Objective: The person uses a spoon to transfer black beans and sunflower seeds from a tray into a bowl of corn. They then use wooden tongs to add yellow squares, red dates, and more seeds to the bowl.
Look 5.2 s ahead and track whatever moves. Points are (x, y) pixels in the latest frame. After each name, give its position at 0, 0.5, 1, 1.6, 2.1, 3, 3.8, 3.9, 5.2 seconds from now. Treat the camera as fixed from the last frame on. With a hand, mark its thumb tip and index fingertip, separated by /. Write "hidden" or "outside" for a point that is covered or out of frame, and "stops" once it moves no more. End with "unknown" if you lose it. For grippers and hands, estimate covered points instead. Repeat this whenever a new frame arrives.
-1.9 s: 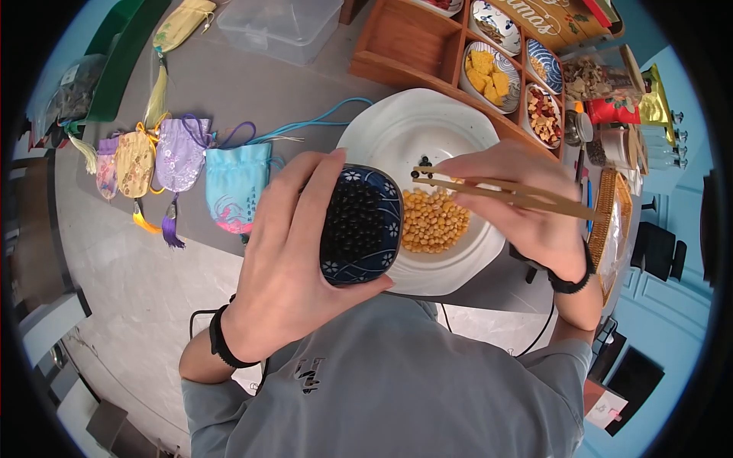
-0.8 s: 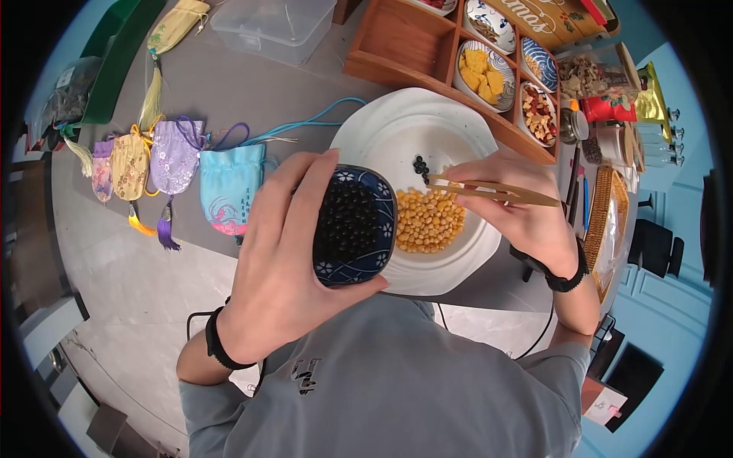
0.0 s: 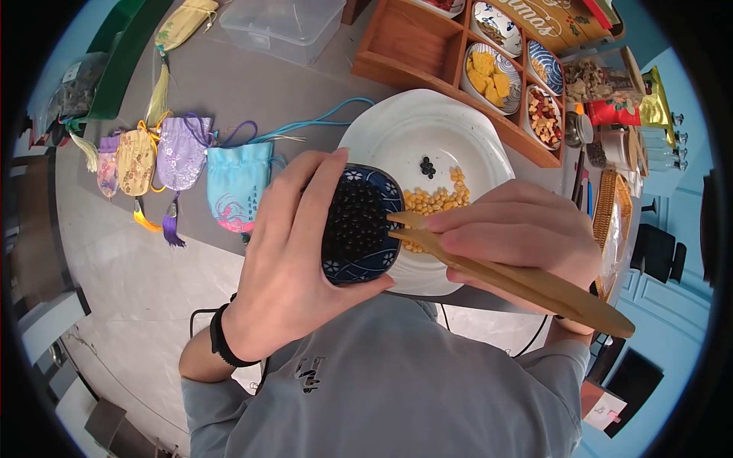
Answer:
wooden tongs: (510, 273) (507, 194) (501, 195) (536, 242) (502, 176) (520, 262) (497, 166) (501, 167) (488, 178)
right hand: (444, 283)/(451, 243) (474, 198)/(474, 175) (471, 199)/(470, 176) (477, 254)/(487, 213) (471, 184)/(469, 162) (450, 280)/(457, 236) (465, 180)/(458, 158) (472, 178)/(466, 155) (456, 189)/(453, 165)

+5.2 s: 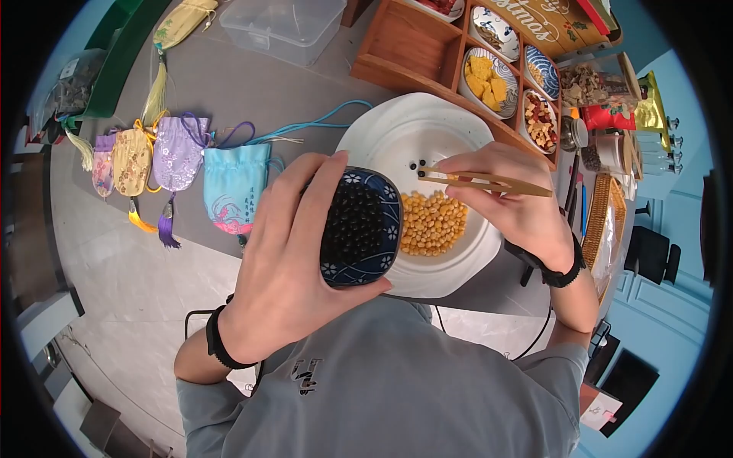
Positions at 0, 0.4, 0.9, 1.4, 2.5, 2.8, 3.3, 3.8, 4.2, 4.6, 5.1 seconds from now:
blue floral dish of black beans: hidden (359, 227) (360, 227) (361, 227) (359, 227) (360, 228) (381, 167) (444, 37) (437, 45) (436, 46) (423, 45)
wooden tongs: (486, 182) (524, 248) (493, 163) (517, 164) (532, 180) (523, 238) (587, 270) (568, 296) (564, 296) (566, 301) (583, 279)
right hand: (453, 193)/(451, 169) (462, 261)/(457, 222) (455, 176)/(447, 151) (463, 186)/(459, 156) (474, 199)/(473, 165) (456, 252)/(456, 212) (557, 281)/(569, 250) (543, 297)/(555, 280) (540, 297)/(553, 281) (544, 303)/(555, 286) (563, 285)/(573, 259)

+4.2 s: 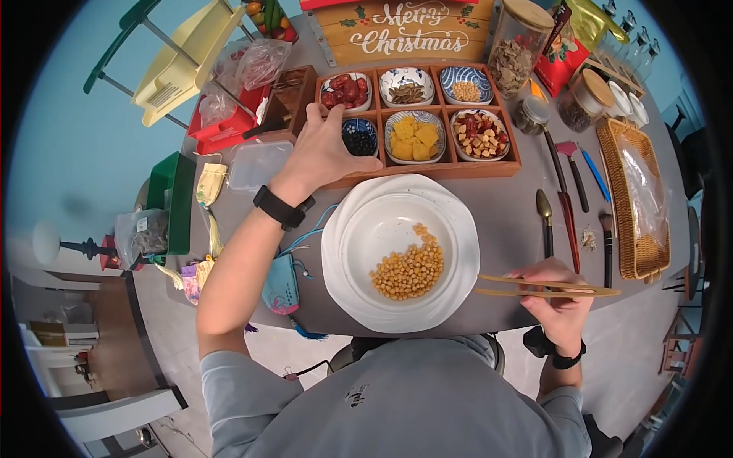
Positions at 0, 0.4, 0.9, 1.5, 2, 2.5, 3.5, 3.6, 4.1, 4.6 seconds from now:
wooden tongs: (549, 287) (554, 291) (529, 268) (455, 211) (455, 213) (456, 216) (448, 220) (446, 219) (428, 228) (421, 233)
left hand: (376, 166)/(338, 108) (377, 171)/(340, 113) (336, 247)/(304, 198) (352, 299)/(312, 242) (343, 308)/(306, 251) (338, 306)/(305, 267) (333, 309)/(314, 294) unknown
right hand: (519, 299)/(527, 278) (526, 303)/(535, 281) (507, 283)/(509, 254) (450, 224)/(434, 203) (452, 231)/(433, 215) (450, 232)/(434, 217) (442, 237)/(426, 223) (440, 238)/(423, 222) (423, 248)/(405, 233) (415, 252)/(397, 238)

